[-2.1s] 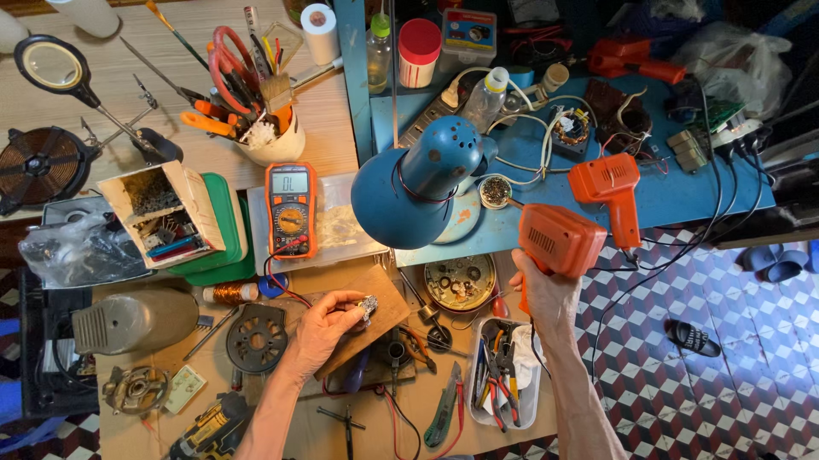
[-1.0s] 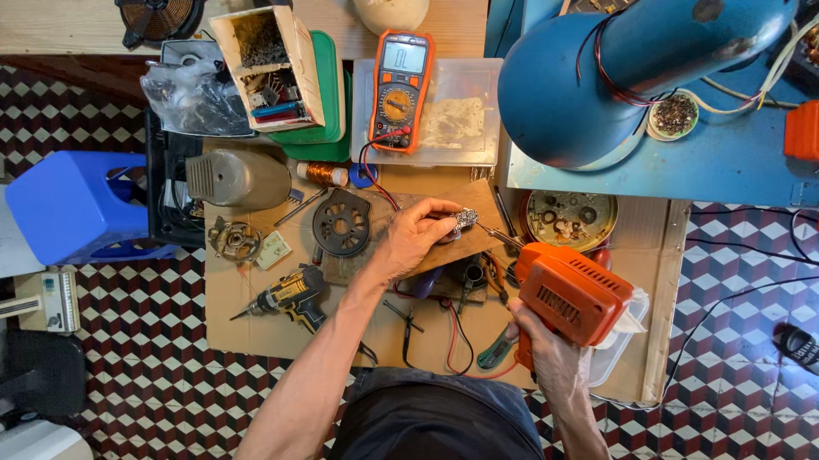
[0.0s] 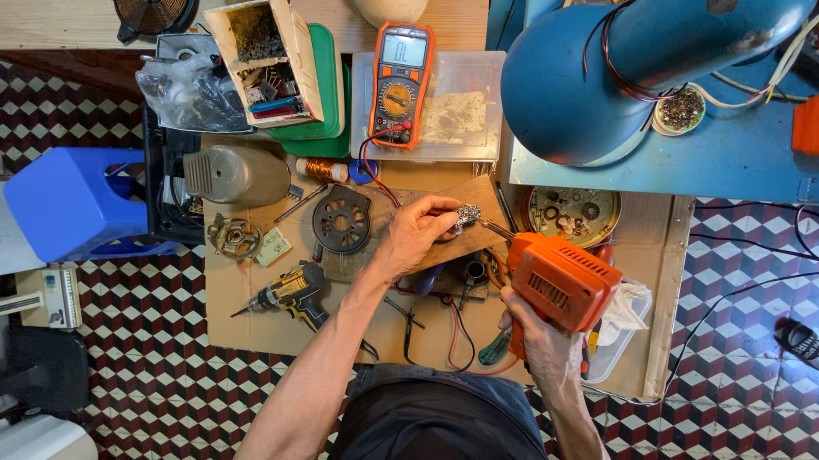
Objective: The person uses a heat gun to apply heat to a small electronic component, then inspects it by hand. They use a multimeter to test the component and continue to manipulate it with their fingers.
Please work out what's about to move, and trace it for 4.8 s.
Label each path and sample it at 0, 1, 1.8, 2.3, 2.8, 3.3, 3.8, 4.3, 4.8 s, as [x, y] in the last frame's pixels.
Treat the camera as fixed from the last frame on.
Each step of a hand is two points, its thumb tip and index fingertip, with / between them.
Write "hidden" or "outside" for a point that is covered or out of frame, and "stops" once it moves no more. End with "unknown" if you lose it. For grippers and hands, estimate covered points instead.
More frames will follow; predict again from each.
orange soldering gun: [558, 284] [553, 284] [556, 284] [562, 285] [614, 301] [607, 295] [573, 290] [611, 292] [633, 292]
small circuit board: [467, 216] [464, 217] [466, 217] [471, 213] [507, 190] [506, 190] [477, 204] [484, 188] [507, 167]
left hand: [451, 217]/[458, 205] [451, 217]/[458, 206] [455, 226]/[463, 207] [455, 221]/[462, 205] [485, 202]/[495, 179] [488, 204]/[496, 179] [466, 218]/[470, 196] [465, 200]/[472, 183] [510, 188]/[495, 143]
right hand: [510, 293]/[510, 293] [504, 292]/[505, 294] [508, 294]/[509, 293] [512, 295]/[514, 292] [547, 296]/[552, 291] [543, 293]/[548, 287] [520, 295]/[523, 294] [544, 295]/[549, 291] [568, 290]/[577, 271]

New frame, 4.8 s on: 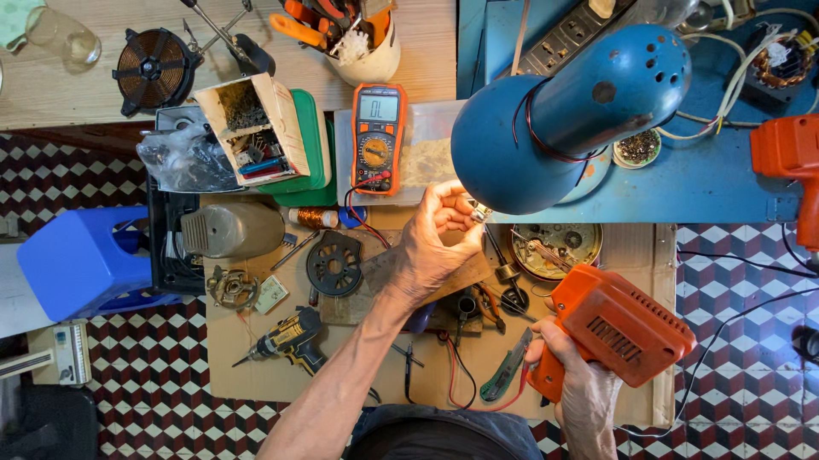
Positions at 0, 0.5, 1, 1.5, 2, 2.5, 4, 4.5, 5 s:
orange soldering gun: [614, 327] [615, 318] [603, 314] [598, 309] [590, 308] [588, 308] [582, 301] stops
left hand: [483, 231]/[466, 189] [482, 228]/[472, 192] [471, 219]/[473, 192] [469, 220]/[469, 192] [469, 225]/[468, 192] [468, 226]/[467, 192] stops
right hand: [550, 327]/[559, 307] [546, 322]/[558, 302] [534, 317]/[542, 307] [532, 314]/[533, 312] [526, 313]/[529, 314] [525, 313]/[526, 315] [525, 310]/[532, 299] stops

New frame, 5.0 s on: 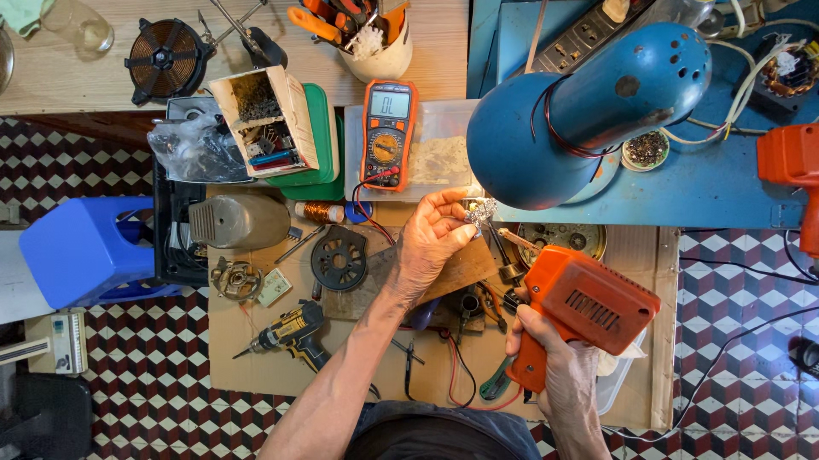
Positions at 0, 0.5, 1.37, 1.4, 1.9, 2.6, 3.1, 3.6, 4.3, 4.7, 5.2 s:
orange soldering gun: [582, 303] [575, 304] [551, 301] stops
small circuit board: [480, 211] [473, 223] [456, 243] stops
left hand: [473, 230]/[465, 194] [459, 241]/[456, 212] [445, 256]/[445, 236] [445, 256]/[445, 236] [444, 258]/[444, 238] [445, 258]/[444, 238] [446, 258]/[444, 238] [449, 257]/[448, 235] stops
right hand: [526, 311]/[532, 303] [521, 317]/[522, 302] [507, 316]/[503, 308] stops

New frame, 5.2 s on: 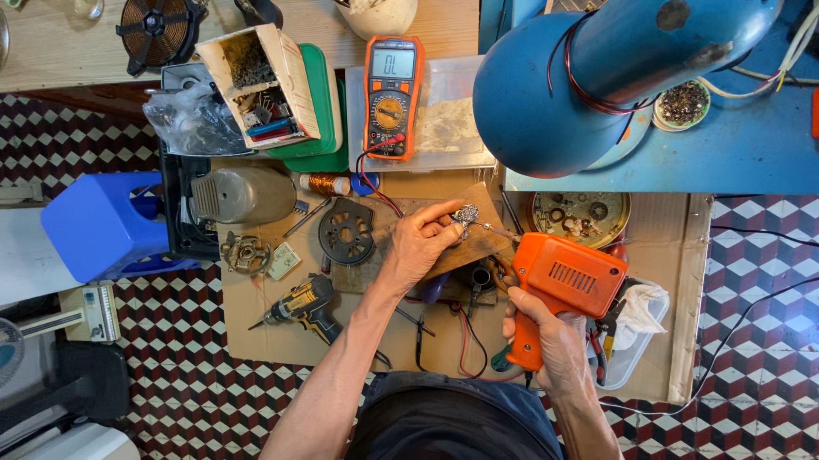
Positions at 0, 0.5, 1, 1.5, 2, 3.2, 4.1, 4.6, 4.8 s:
orange soldering gun: [563, 277] [560, 279] [558, 280] [608, 305] [598, 276] [586, 355] [623, 354] stops
small circuit board: [465, 215] [463, 215] [461, 215] [459, 216] [455, 213] [486, 234] [508, 203] [503, 218] [498, 220]
left hand: [459, 231]/[461, 204] [459, 231]/[460, 204] [452, 232]/[457, 204] [448, 233]/[439, 202] [453, 224]/[454, 204] [467, 244]/[480, 209] [502, 222]/[509, 186] [497, 240]/[503, 208] [497, 238]/[503, 207]
right hand: [517, 293]/[515, 284] [516, 295]/[515, 288] [511, 297]/[513, 294] [551, 312]/[556, 298] [605, 305]/[638, 285] [607, 334]/[619, 312] [521, 223]/[543, 188] [522, 235]/[529, 211] [517, 239]/[526, 220]

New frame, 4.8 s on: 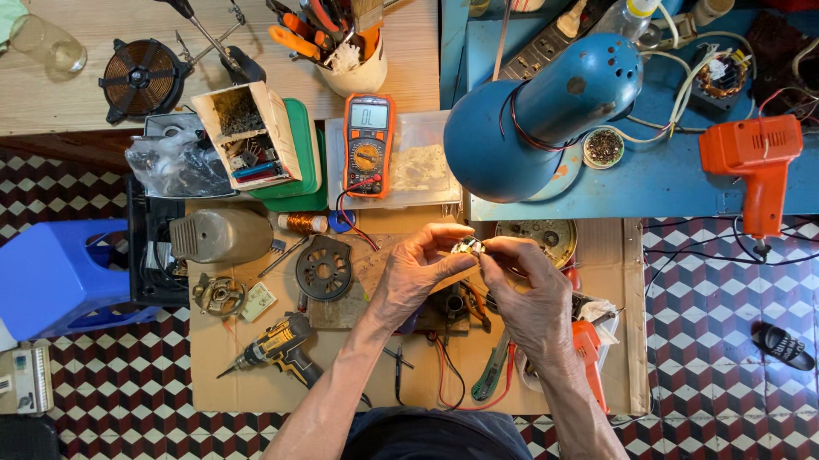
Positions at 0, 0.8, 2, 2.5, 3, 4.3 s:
left hand: [469, 261]/[471, 236] [471, 270]/[476, 250] [448, 234]/[466, 234] [454, 241]/[472, 232] [465, 248]/[466, 230] [469, 240]/[473, 230]
right hand: [485, 262]/[491, 245] [486, 265]/[493, 249] [472, 258]/[485, 236] [469, 260]/[483, 227] [469, 260]/[479, 231] [474, 256]/[475, 235]

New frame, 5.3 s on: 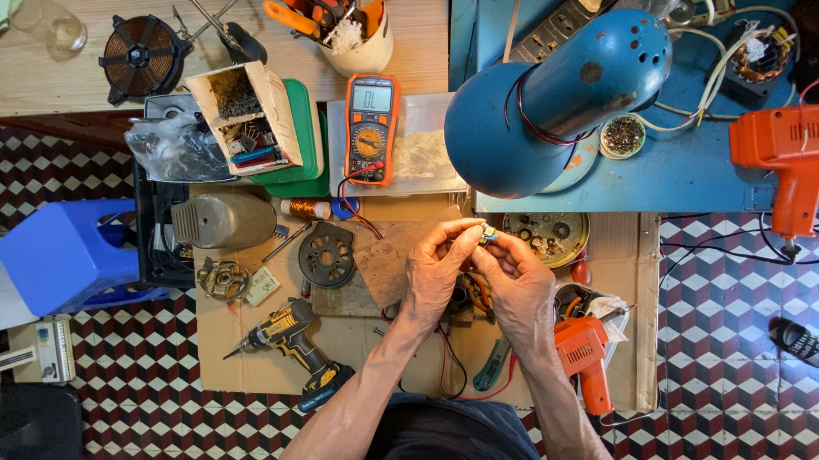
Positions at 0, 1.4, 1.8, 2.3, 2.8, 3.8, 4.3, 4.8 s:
small circuit board: [488, 234] [496, 243] [499, 241] [497, 241] [499, 243] [499, 243] [492, 241] [489, 252]
left hand: [473, 234]/[481, 223] [472, 238]/[487, 228] [476, 243]/[487, 225] [475, 243]/[484, 227] [474, 241]/[489, 230] [479, 240]/[497, 225] [461, 233]/[486, 234] [473, 270]/[479, 245]
right hand: [478, 252]/[482, 229] [490, 254]/[508, 237] [491, 254]/[506, 238] [492, 255]/[506, 233] [493, 258]/[508, 232] [495, 256]/[507, 232] [493, 256]/[507, 227] [497, 265]/[503, 237]

